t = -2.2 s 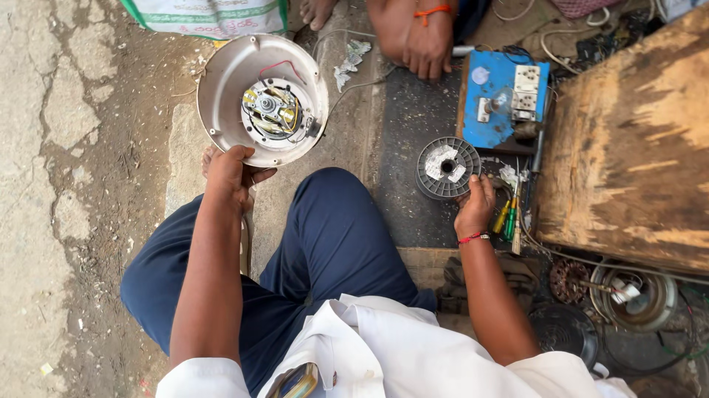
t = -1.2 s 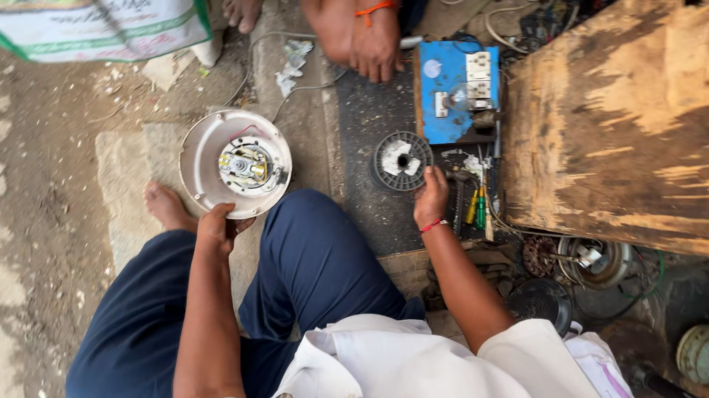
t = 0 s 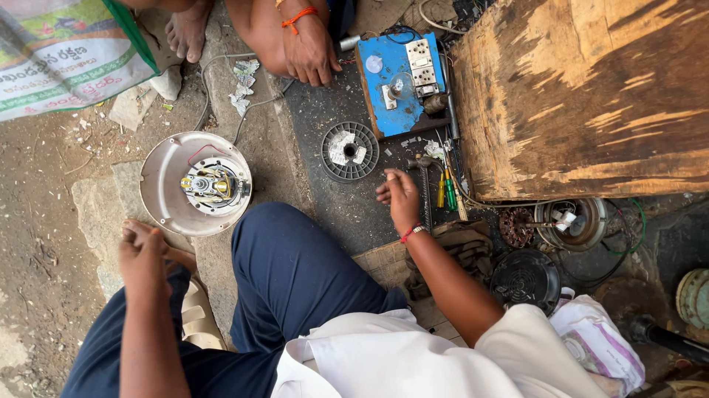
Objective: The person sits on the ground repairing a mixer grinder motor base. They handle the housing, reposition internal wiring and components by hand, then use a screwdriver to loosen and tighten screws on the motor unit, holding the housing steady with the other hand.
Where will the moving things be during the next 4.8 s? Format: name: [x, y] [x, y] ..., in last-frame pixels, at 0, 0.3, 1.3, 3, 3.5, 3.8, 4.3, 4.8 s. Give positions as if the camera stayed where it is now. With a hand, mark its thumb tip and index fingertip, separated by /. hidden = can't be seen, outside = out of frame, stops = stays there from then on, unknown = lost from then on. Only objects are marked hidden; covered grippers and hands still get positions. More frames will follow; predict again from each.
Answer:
small white and black switch: hidden hidden hidden outside outside outside [429, 59] [437, 118]
left hand: [158, 229]/[137, 226] [93, 253]/[63, 240] [42, 268]/[14, 259] unknown
right hand: [390, 173]/[383, 171] [399, 171]/[394, 164] [386, 26]/[386, 14] outside [385, 9]/[406, 1] outside [419, 64]/[420, 56] [368, 58]/[372, 58]

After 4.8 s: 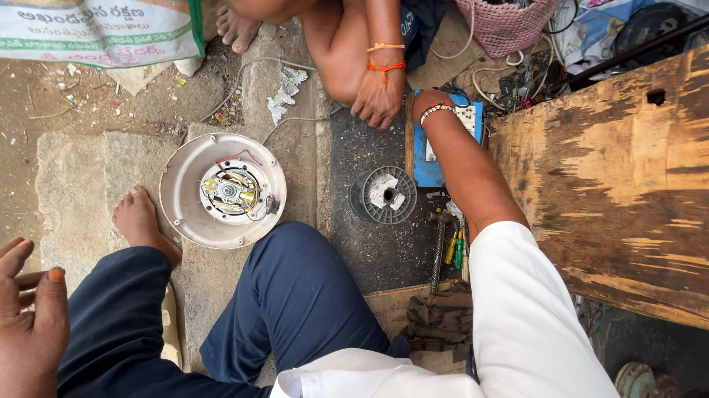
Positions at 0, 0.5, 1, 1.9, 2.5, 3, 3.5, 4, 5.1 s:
white mixer grinder motor housing: [223, 190] [223, 190] [223, 190] [223, 190] [223, 190] [223, 190] [223, 190] [225, 183] [266, 186]
grey plastic wire spool: [388, 195] [388, 195] [388, 195] [388, 195] [388, 195] [388, 195] [388, 195] [387, 162] [395, 172]
small white and black switch: [484, 193] [479, 248] [474, 303] [562, 288] stops
left hand: [56, 269]/[23, 244] [49, 275]/[18, 252] [230, 213]/[222, 187] [151, 249]/[157, 244] [158, 282]/[134, 254] [155, 250]/[130, 232] [201, 214]/[199, 210] [213, 215]/[215, 205] [220, 236]/[216, 213]
right hand: [416, 107]/[418, 107] [423, 110]/[430, 96] [464, 312]/[474, 291] [572, 320]/[580, 324] [432, 245]/[429, 231] [408, 191]/[399, 190] [383, 198]/[369, 202] [413, 169]/[394, 169] [340, 178]/[351, 175]

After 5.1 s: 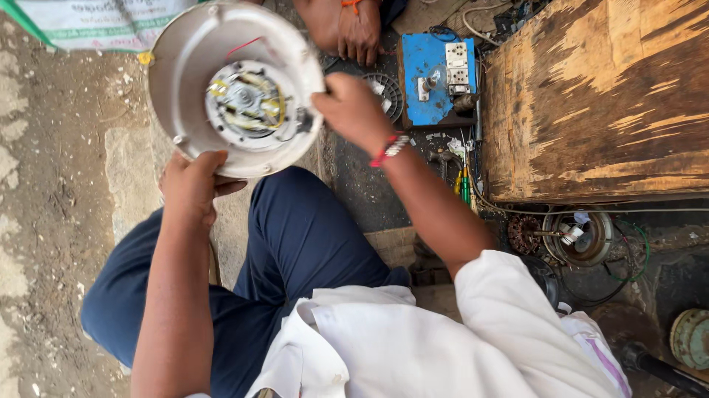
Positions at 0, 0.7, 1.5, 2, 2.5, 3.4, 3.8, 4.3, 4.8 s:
white mixer grinder motor housing: [237, 91] [415, 176] [408, 176] stops
left hand: [218, 156]/[217, 142] [377, 202]/[375, 185] [370, 194]/[361, 179] [408, 222]/[407, 223] [407, 217]/[407, 220] [391, 216]/[390, 210] [392, 214]/[392, 205] [398, 224]/[396, 216] [375, 200]/[371, 193]
right hand: [309, 94]/[323, 96] [457, 198]/[452, 200] [431, 221]/[439, 210] [433, 225]/[440, 215] [435, 226]/[446, 217] [415, 234]/[439, 217] stops

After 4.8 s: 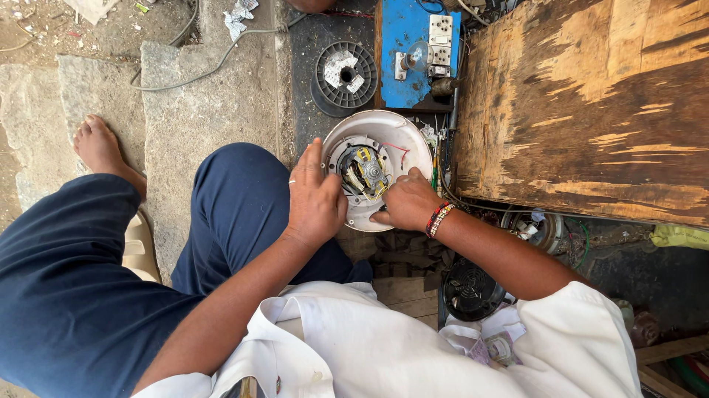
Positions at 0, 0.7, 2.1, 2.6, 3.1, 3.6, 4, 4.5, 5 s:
left hand: [337, 191]/[333, 183] [333, 194]/[330, 184] [334, 193]/[329, 181] [334, 195]/[328, 182] [332, 194]/[328, 184] [334, 193]/[329, 183] [343, 193]/[336, 185] [343, 205]/[334, 197] [341, 205]/[332, 197]

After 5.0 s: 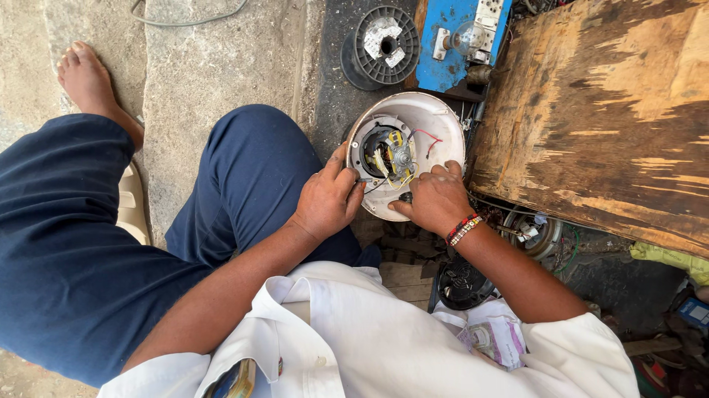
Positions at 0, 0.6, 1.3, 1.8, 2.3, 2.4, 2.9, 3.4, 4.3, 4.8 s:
white mixer grinder motor housing: [405, 155] [402, 158] [400, 157] [401, 157] [398, 159] [396, 159] [391, 155] stops
left hand: [362, 187]/[354, 178] [358, 191]/[350, 179] [355, 188]/[347, 178] [358, 189]/[346, 180] [349, 190]/[344, 182] [348, 189]/[345, 181] [339, 171]/[341, 160] [340, 169]/[345, 158] [340, 152]/[340, 122] [343, 149]/[341, 118]
right hand: [391, 209]/[421, 198] [391, 211]/[416, 202] [441, 136]/[446, 137] [428, 128]/[427, 114] [401, 217]/[421, 207] [392, 216]/[417, 206] [378, 211]/[404, 205] [378, 209]/[401, 205] [380, 208]/[404, 205] [383, 207]/[401, 202]

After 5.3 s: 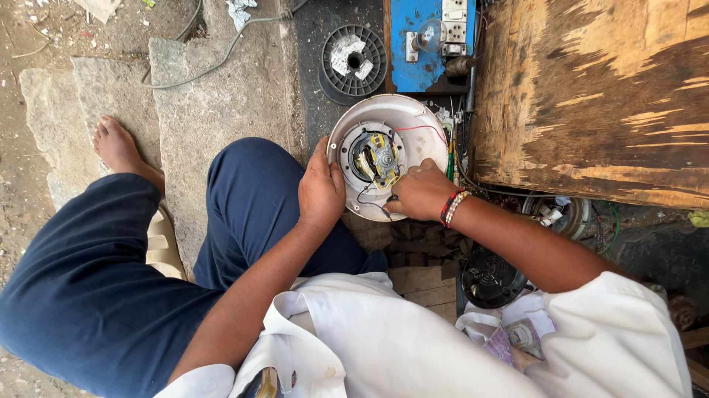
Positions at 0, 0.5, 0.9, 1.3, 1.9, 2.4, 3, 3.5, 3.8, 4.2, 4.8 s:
white mixer grinder motor housing: [388, 157] [387, 155] [385, 155] [380, 156] [379, 154] [381, 154] [375, 153] [383, 156] [380, 151] [378, 145] [354, 137]
green-handled screwdriver: [451, 161] [451, 161] [451, 161] [451, 161] [442, 154] [466, 166] [473, 196] [459, 212] [428, 226] [420, 231] [418, 210]
left hand: [333, 164]/[323, 135] [334, 165]/[323, 137] [332, 164]/[325, 138] [327, 164]/[320, 138] [328, 162]/[321, 137] [329, 165]/[321, 138] [323, 165]/[316, 139] [336, 169]/[315, 138] [376, 231]/[378, 202] [375, 213]/[365, 212] [365, 173]/[358, 166]
right hand: [388, 212]/[408, 201] [392, 212]/[405, 199] [390, 212]/[407, 201] [469, 164]/[469, 157] [436, 167]/[449, 161] [474, 177]/[472, 170] [487, 209]/[485, 202] [475, 225]/[467, 211] [434, 242]/[430, 226] [423, 245]/[426, 235] [423, 221]/[427, 209]

